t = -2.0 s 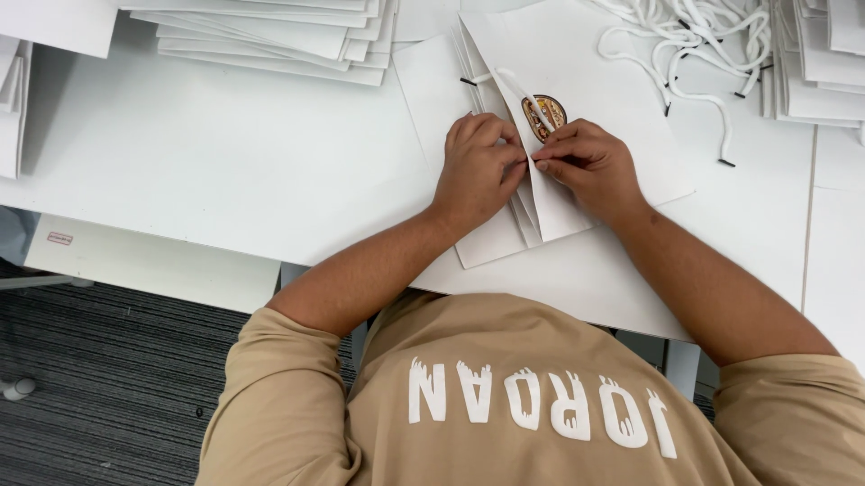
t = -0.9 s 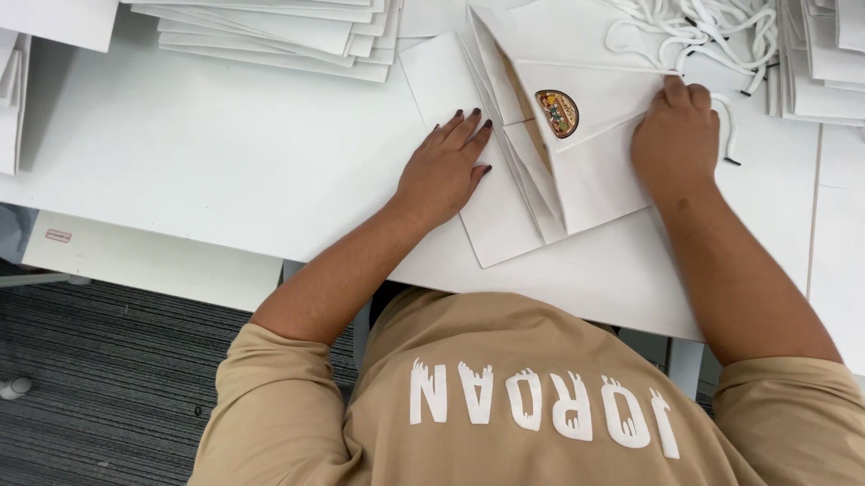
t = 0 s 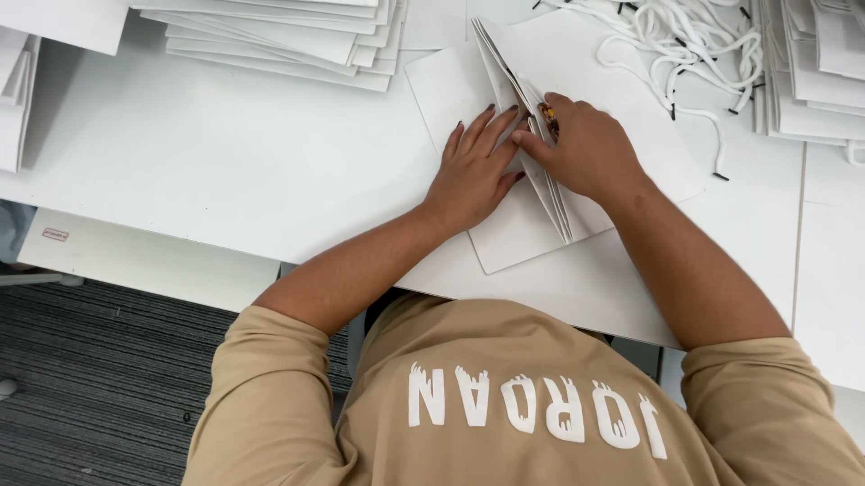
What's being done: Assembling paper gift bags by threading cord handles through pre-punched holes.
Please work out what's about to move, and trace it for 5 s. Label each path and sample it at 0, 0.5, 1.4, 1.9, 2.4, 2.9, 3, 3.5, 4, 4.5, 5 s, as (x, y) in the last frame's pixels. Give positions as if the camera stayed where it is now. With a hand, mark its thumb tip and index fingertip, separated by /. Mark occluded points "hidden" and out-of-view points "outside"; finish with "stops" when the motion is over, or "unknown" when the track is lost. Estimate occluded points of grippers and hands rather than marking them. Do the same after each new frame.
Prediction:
white paper gift bag with logo: (547, 135) (549, 138) (539, 143) (537, 146) (532, 148) (531, 146) (532, 146) (530, 145) (527, 144) (529, 144) (533, 149)
white cord with black tips: (543, 119) (549, 92) (577, 136) (595, 163) stops
white cord with black tips: (611, 62) (611, 62) (611, 62) (611, 62) (615, 66) (632, 60) (636, 65) (630, 59) (629, 57) (577, 65) (537, 77)
left hand: (517, 178)/(519, 128) (515, 183)/(531, 134) (548, 126)/(545, 91) (542, 130)/(545, 89) (536, 124)/(542, 87) (540, 130)/(535, 120) (540, 129)/(531, 129) (502, 91)/(505, 63) (500, 91)/(509, 69) (503, 83)/(510, 75) (468, 73)/(469, 81)
right hand: (523, 128)/(552, 98) (539, 101)/(559, 119) (560, 105)/(541, 126) (601, 135)/(585, 114) (650, 163)/(643, 157) (528, 77)/(531, 70) (526, 78)/(523, 72) (536, 76)/(530, 76) (534, 74)/(531, 78) (532, 82)/(519, 46) (528, 95)/(519, 43)

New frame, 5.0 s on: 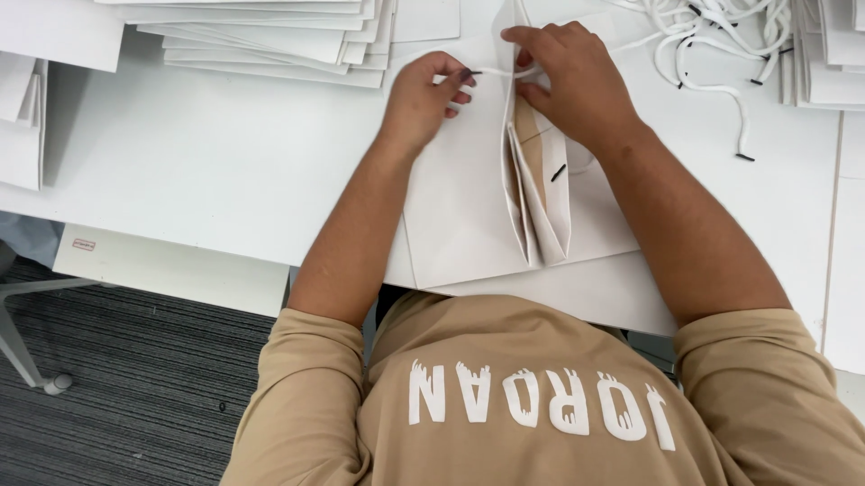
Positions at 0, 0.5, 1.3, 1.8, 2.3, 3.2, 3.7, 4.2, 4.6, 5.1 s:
white paper gift bag with logo: (530, 146) (536, 140) (536, 133) (560, 130) stops
white cord with black tips: (527, 73) (408, 98) (513, 83) (497, 86) (504, 92) (507, 95) (508, 92) (509, 95) (539, 66) (505, 132)
left hand: (460, 72)/(463, 80) (212, 76)/(225, 90) (530, 121)/(528, 144) (526, 127)/(518, 150) (552, 147)/(554, 138) (581, 150)/(591, 112) (567, 159)/(568, 148) (577, 155)/(567, 164) (567, 114)/(553, 116) (527, 182)/(506, 174)
right hand: (522, 90)/(508, 39) (535, 77)/(532, 25) (528, 122)/(566, 34) (602, 130)/(583, 104) (605, 129)/(580, 105) (603, 133)/(578, 112) (594, 132)/(594, 97) (588, 134)/(588, 101) (582, 138)/(583, 103) (589, 138)/(589, 104)

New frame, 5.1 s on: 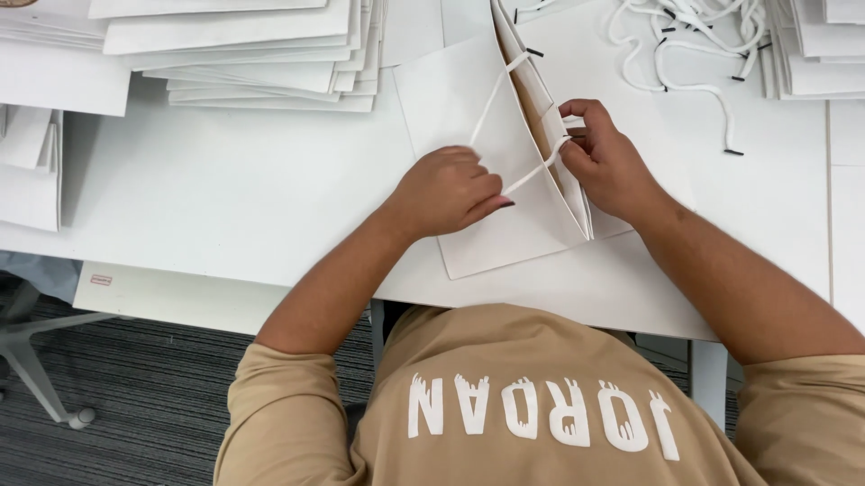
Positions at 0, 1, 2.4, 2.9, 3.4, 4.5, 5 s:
white paper gift bag with logo: (541, 140) (494, 92) hidden hidden hidden hidden hidden
white cord with black tips: (574, 121) (578, 65) hidden hidden hidden hidden hidden
white cord with black tips: (476, 146) (476, 90) hidden hidden hidden hidden hidden
white cord with black tips: hidden hidden hidden hidden (688, 28) (698, 31) (742, 28)
left hand: (505, 191)/(486, 184) (473, 166)/(482, 136) (409, 161)/(409, 132) unknown
right hand: (566, 143)/(564, 109) (517, 222)/(533, 135) unknown

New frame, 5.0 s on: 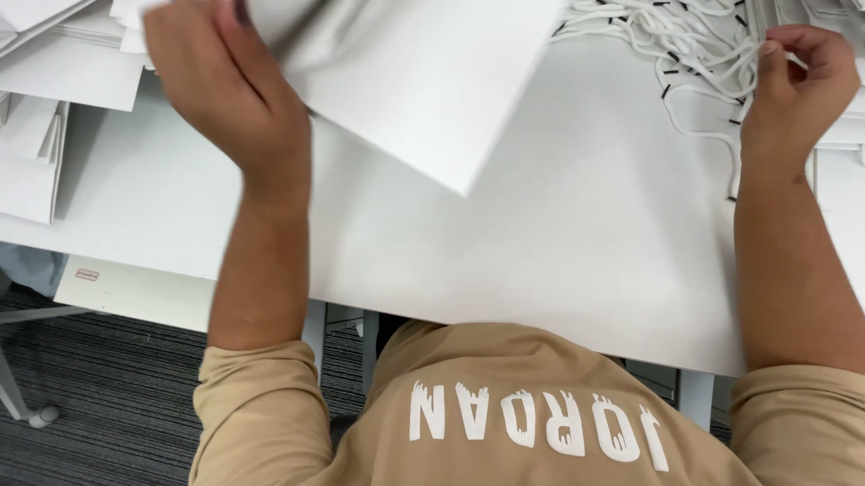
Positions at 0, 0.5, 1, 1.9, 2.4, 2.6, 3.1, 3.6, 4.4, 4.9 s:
white paper gift bag with logo: (406, 61) (588, 123) (573, 141) (539, 154) (548, 163) (548, 162) (544, 163) stops
white cord with black tips: (750, 57) (617, 56) (763, 30) (653, 169) (667, 151) (667, 153) (668, 158) (667, 160) (659, 159) (657, 156)
left hand: (232, 13)/(247, 46) (546, 221)/(516, 219) (555, 209)/(531, 155) (597, 135)/(588, 113) (555, 101)/(568, 82) (558, 103)/(571, 85) (559, 107)/(569, 90) (561, 104)/(566, 85) (546, 110)/(566, 78) (556, 112)/(568, 79)
right hand: (759, 58)/(765, 50) (631, 79)/(633, 71) (860, 27)/(850, 23) (631, 99)/(639, 96) (586, 93)/(588, 88) (586, 97)/(586, 91) (587, 101)/(602, 86) (597, 110)/(613, 77) (600, 99)/(594, 89) (590, 101)/(591, 92)

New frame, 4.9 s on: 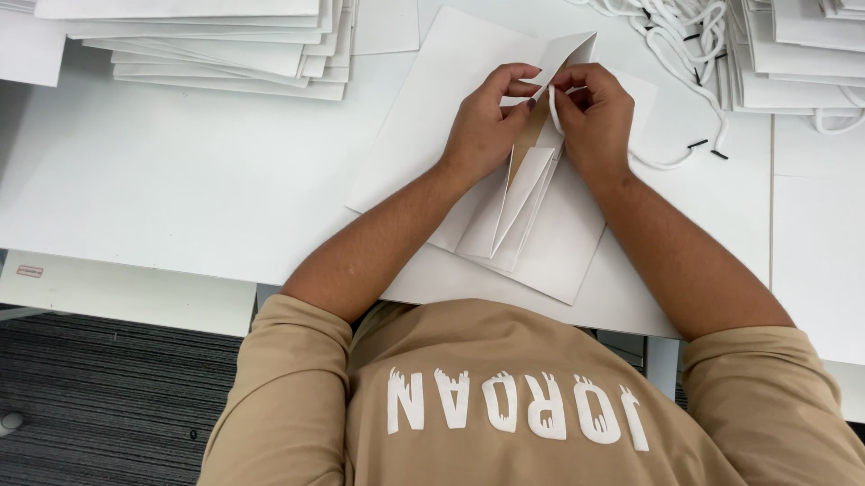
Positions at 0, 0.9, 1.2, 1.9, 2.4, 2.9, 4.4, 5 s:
white cord with black tips: (622, 149) (621, 151) (623, 153) (625, 154) (625, 152) (624, 152) (620, 154) (480, 81)
left hand: (523, 104)/(534, 70) (528, 108)/(536, 76) (538, 114)/(544, 83) (547, 108)/(535, 96) (531, 103)/(538, 76) (528, 98)/(538, 69) (526, 98)/(529, 83) (376, 39)/(396, 18)
right hand: (556, 93)/(557, 83) (555, 92)/(555, 84) (558, 90)/(567, 81) (564, 103)/(576, 81) (562, 94)/(562, 82) (553, 101)/(561, 93) (550, 97)/(561, 73) (562, 86)/(557, 70)

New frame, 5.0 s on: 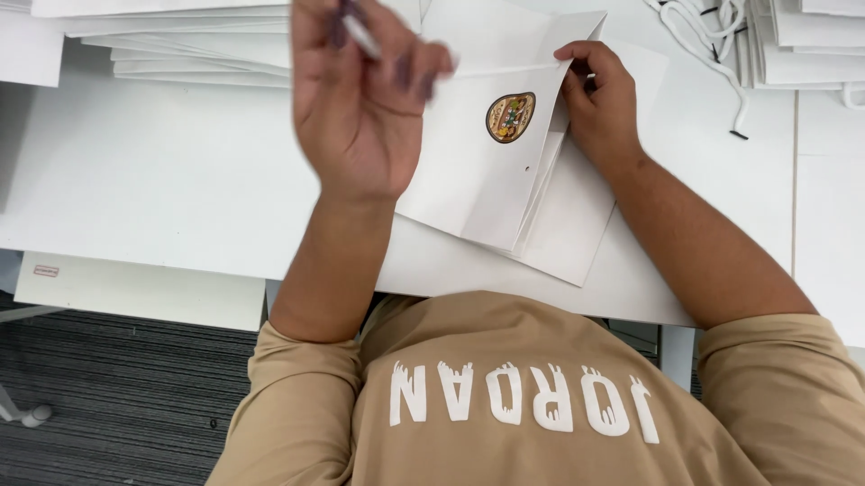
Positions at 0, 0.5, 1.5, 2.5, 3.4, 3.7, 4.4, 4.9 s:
white paper gift bag with logo: (516, 135) (514, 137) (511, 139) (509, 144) (503, 145) (502, 146) (500, 143) (509, 137)
white cord with black tips: (466, 73) (501, 118) (489, 128) (485, 133) (481, 133) (478, 136) (471, 138) (479, 135)
left hand: (359, 35)/(378, 12) (512, 163)/(516, 156) (513, 177)/(538, 146) (512, 179)/(512, 164) (521, 179)/(508, 177) (518, 175)/(508, 175) (510, 211)/(500, 177) (505, 185)/(514, 147)
right hand: (565, 73)/(559, 57) (549, 100)/(546, 64) (543, 100)/(549, 64) (529, 195)/(529, 171) (527, 193)/(532, 183) (521, 200)/(530, 185) (517, 186)/(520, 173) (522, 178)/(526, 172)

